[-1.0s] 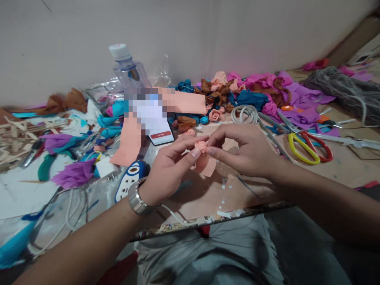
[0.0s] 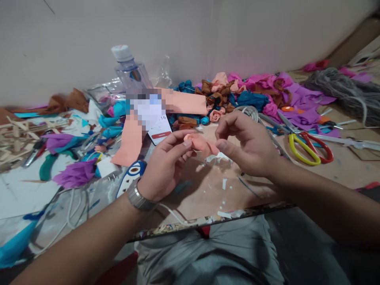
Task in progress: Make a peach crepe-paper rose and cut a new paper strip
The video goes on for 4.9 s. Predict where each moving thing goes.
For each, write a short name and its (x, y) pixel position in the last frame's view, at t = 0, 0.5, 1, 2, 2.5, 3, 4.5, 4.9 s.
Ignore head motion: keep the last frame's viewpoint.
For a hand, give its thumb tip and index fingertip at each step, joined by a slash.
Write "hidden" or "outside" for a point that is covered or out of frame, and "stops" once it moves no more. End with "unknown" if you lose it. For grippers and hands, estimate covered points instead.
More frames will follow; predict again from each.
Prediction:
peach crepe-paper rose: (199, 145) (194, 138) (197, 140) (197, 134) (200, 137) (209, 151) (203, 153) (205, 154)
left hand: (194, 141)/(196, 134) (193, 143)/(190, 142) (198, 145)/(197, 142) (194, 144)/(188, 143) (198, 145)/(193, 144) (208, 156)/(205, 148) (208, 157)/(206, 144) (208, 160)/(207, 144)
right hand: (214, 147)/(220, 138) (210, 146)/(223, 140) (218, 138)/(222, 138) (218, 138)/(224, 131) (232, 121)/(226, 112) (205, 156)/(206, 141) (206, 150)/(208, 157) (207, 149)/(209, 152)

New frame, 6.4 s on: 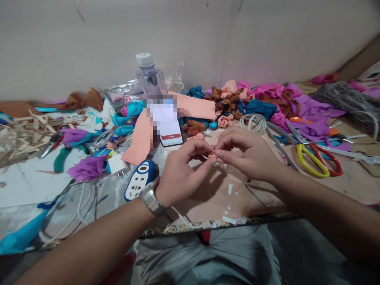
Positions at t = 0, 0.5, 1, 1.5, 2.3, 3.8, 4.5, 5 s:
peach crepe-paper rose: (213, 156) (211, 151) (217, 149) (216, 155) (215, 150) (213, 148) (216, 153) (205, 143)
left hand: (218, 160)/(214, 153) (214, 159)/(211, 146) (215, 158)/(211, 145) (215, 159)/(216, 148) (215, 156)/(215, 151) (216, 157)/(220, 152) (219, 160)/(219, 166) (209, 148)/(197, 145)
right hand: (217, 153)/(220, 154) (215, 154)/(208, 146) (219, 152)/(216, 146) (218, 158)/(216, 151) (218, 154)/(218, 151) (218, 153)/(217, 151) (214, 160)/(210, 156) (228, 133)/(229, 126)

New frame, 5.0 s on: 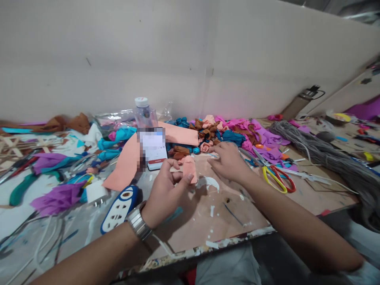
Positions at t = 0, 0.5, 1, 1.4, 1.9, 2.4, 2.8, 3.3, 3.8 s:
peach crepe-paper rose: (189, 169) (187, 168) (181, 159) (182, 163) (184, 165) (184, 165) (181, 163) (183, 163) (188, 164)
bunch of thin tape rings: (225, 150) (223, 148) (204, 148) (198, 165) (197, 167) (198, 167) (204, 166) (205, 166) (206, 161)
left hand: (193, 173)/(183, 170) (191, 175)/(192, 176) (187, 169)/(193, 165) (197, 179)/(196, 173) (196, 178)/(196, 173) (195, 178)/(195, 174) (192, 175)/(191, 170) (194, 175)/(198, 174) (199, 178)/(198, 182)
right hand: (210, 159)/(210, 153) (220, 161)/(219, 162) (213, 163)/(208, 166) (199, 183)/(206, 181) (199, 178)/(207, 175) (197, 180)/(204, 175) (199, 175)/(205, 168) (196, 177)/(199, 173) (199, 174)/(206, 167)

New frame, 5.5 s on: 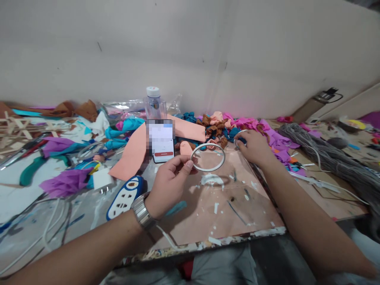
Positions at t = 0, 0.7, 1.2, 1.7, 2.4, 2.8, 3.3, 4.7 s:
peach crepe-paper rose: (186, 150) (193, 156) (202, 163) (203, 163) (202, 163) (199, 162) (197, 160) (195, 160)
thin white tape roll: (208, 158) (204, 159) (203, 162) (200, 162) (202, 163) (199, 163) (201, 168) (203, 175)
left hand: (195, 160)/(198, 160) (202, 171)/(203, 173) (202, 180)/(203, 184) (202, 178)/(204, 183) (203, 180)/(204, 183) (201, 179)/(204, 180) (205, 177)/(203, 181) (201, 174)/(204, 177)

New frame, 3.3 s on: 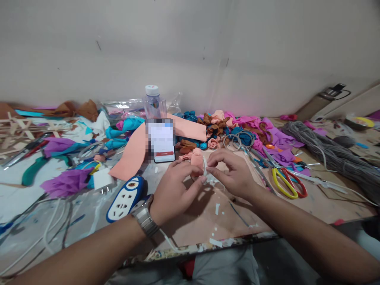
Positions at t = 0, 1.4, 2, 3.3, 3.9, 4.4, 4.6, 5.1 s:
peach crepe-paper rose: (197, 160) (195, 160) (194, 159) (208, 181) (207, 173) stops
thin white tape roll: (202, 169) (204, 176) hidden hidden hidden (205, 184) stops
left hand: (205, 178)/(203, 181) (202, 174)/(205, 177) (200, 166)/(201, 175) (208, 192)/(197, 200) (208, 175)/(204, 172) (206, 174)/(202, 174) stops
right hand: (208, 168)/(210, 169) (207, 173)/(203, 174) (215, 174)/(208, 180) (210, 193)/(204, 148) (207, 175)/(205, 150) (207, 175)/(207, 151) (208, 174)/(208, 150) (210, 172)/(209, 149)

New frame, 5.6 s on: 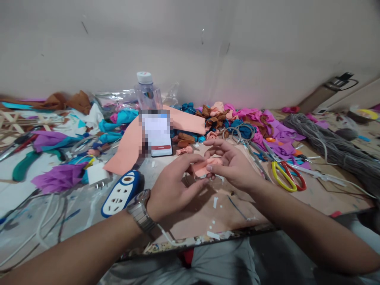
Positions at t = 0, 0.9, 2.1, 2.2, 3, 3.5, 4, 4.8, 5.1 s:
left hand: (209, 181)/(207, 162) (202, 167)/(194, 164) (199, 165)/(196, 156) (199, 164)/(197, 156) (203, 169)/(200, 167) (208, 178)/(204, 160) (207, 174)/(202, 163) (208, 177)/(204, 161) (205, 174)/(201, 160)
right hand: (206, 168)/(205, 145) (207, 170)/(206, 145) (204, 174)/(201, 155) (204, 174)/(201, 154) (204, 169)/(202, 150) (205, 172)/(204, 149) (206, 170)/(206, 149) (206, 171)/(208, 146) (206, 175)/(211, 142)

